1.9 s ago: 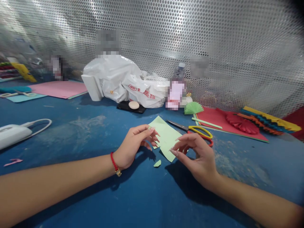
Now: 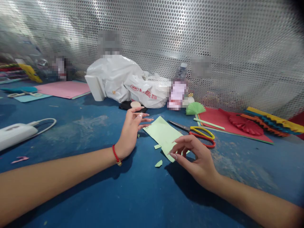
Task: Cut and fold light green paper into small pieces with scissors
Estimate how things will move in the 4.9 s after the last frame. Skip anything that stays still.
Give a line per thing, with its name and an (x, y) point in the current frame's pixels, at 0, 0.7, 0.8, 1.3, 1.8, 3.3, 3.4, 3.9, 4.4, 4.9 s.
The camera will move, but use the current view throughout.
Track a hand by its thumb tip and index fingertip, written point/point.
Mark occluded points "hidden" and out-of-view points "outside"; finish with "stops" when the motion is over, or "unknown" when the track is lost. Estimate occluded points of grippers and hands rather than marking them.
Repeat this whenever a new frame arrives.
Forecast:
small leaf-shaped green paper cutout: (159, 163) (159, 163) (158, 165) (158, 165) (158, 161) (165, 158) (166, 158) (166, 157) (165, 157) (164, 160)
left hand: (144, 114)/(143, 109) (152, 124)/(153, 113) (158, 134)/(161, 122) (159, 139)/(166, 129) (160, 139)/(168, 130) (167, 159)/(162, 162) (167, 160)/(163, 162) (168, 162)/(165, 165) (168, 162)/(163, 165) (169, 171)/(164, 166)
right hand: (174, 153)/(176, 144) (164, 172)/(161, 161) (164, 169)/(160, 164) (166, 165)/(161, 164) (164, 161)/(162, 163) (170, 156)/(170, 160) (169, 157)/(169, 162) (171, 158)/(169, 163) (171, 160)/(169, 163) (170, 166)/(168, 170)

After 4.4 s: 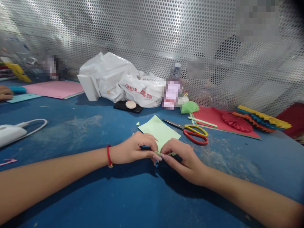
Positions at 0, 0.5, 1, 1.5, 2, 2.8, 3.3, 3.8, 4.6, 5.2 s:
left hand: (161, 158)/(157, 162) (162, 168)/(158, 163) (159, 156)/(159, 162) (157, 160)/(157, 163) (157, 153)/(156, 160) (157, 155)/(157, 160) (158, 152)/(156, 157) (161, 152)/(155, 150) (161, 154)/(158, 154) (157, 158)/(160, 155)
right hand: (164, 156)/(162, 160) (163, 163)/(161, 167) (163, 155)/(164, 159) (164, 155)/(163, 154) (164, 153)/(163, 153) (166, 152)/(161, 152) (167, 150)/(162, 153) (168, 148)/(164, 150) (165, 151)/(164, 151) (166, 150)/(167, 151)

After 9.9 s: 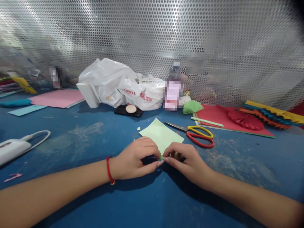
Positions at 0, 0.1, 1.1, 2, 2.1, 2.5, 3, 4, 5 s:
small leaf-shaped green paper cutout: (161, 158) (162, 157) (162, 155) (160, 158) (160, 157) (148, 142) (135, 127) stops
small light green paper square: hidden hidden hidden hidden hidden hidden (170, 162) (176, 163) (165, 155)
left hand: (161, 163)/(160, 162) (160, 161)/(160, 162) (159, 155)/(164, 160) (161, 160)/(158, 165) (161, 158)/(159, 163) (151, 127)/(145, 138) (128, 116)/(133, 119) (159, 157)/(168, 154) (162, 149)/(160, 144)
right hand: (165, 159)/(164, 161) (164, 159)/(164, 161) (165, 157)/(168, 154) (167, 161)/(166, 160) (168, 159)/(167, 157) (168, 157)/(167, 155) (165, 157)/(164, 158) (170, 154)/(168, 146) (173, 159)/(163, 147)

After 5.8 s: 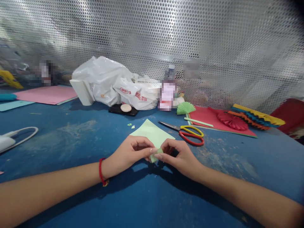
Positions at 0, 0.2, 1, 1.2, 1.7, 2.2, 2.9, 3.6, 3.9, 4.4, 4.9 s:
small light green paper square: (156, 155) (158, 153) (156, 155) (156, 154) (156, 154) (156, 154) (155, 155) (154, 163) (154, 158) (156, 150) (157, 158)
left hand: (158, 151)/(156, 154) (159, 155)/(157, 154) (158, 163)/(156, 158) (158, 162)/(156, 158) (158, 161)/(157, 157) (158, 162)/(157, 158) (158, 164)/(155, 160) (158, 168)/(156, 159) (159, 163)/(155, 152) (158, 161)/(159, 144) (152, 158)/(162, 147)
right hand: (155, 157)/(162, 156) (156, 155)/(163, 157) (157, 152)/(162, 159) (155, 155)/(162, 158) (155, 157)/(161, 160) (155, 157)/(162, 160) (155, 158)/(164, 167) (156, 164)/(160, 170) (159, 159)/(166, 167) (159, 157)/(162, 166) (157, 164)/(162, 167)

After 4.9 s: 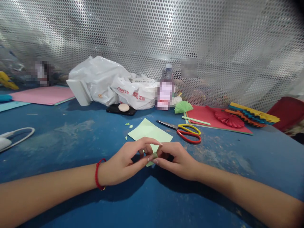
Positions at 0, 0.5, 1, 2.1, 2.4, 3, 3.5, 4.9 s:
small light green paper square: (153, 156) (154, 152) (155, 150) (153, 180) (153, 179) (153, 179) (153, 179) (153, 175)
left hand: (149, 156)/(159, 145) (153, 150)/(152, 136) (153, 151)/(153, 137) (150, 182)/(161, 148) (151, 182)/(162, 145) (151, 181)/(161, 145) (155, 200)/(165, 146) outside/(159, 178)
right hand: (154, 161)/(158, 165) (156, 148)/(159, 148) (154, 152)/(159, 150) (158, 181)/(156, 182) (155, 180)/(157, 179) (156, 174)/(157, 176) stops

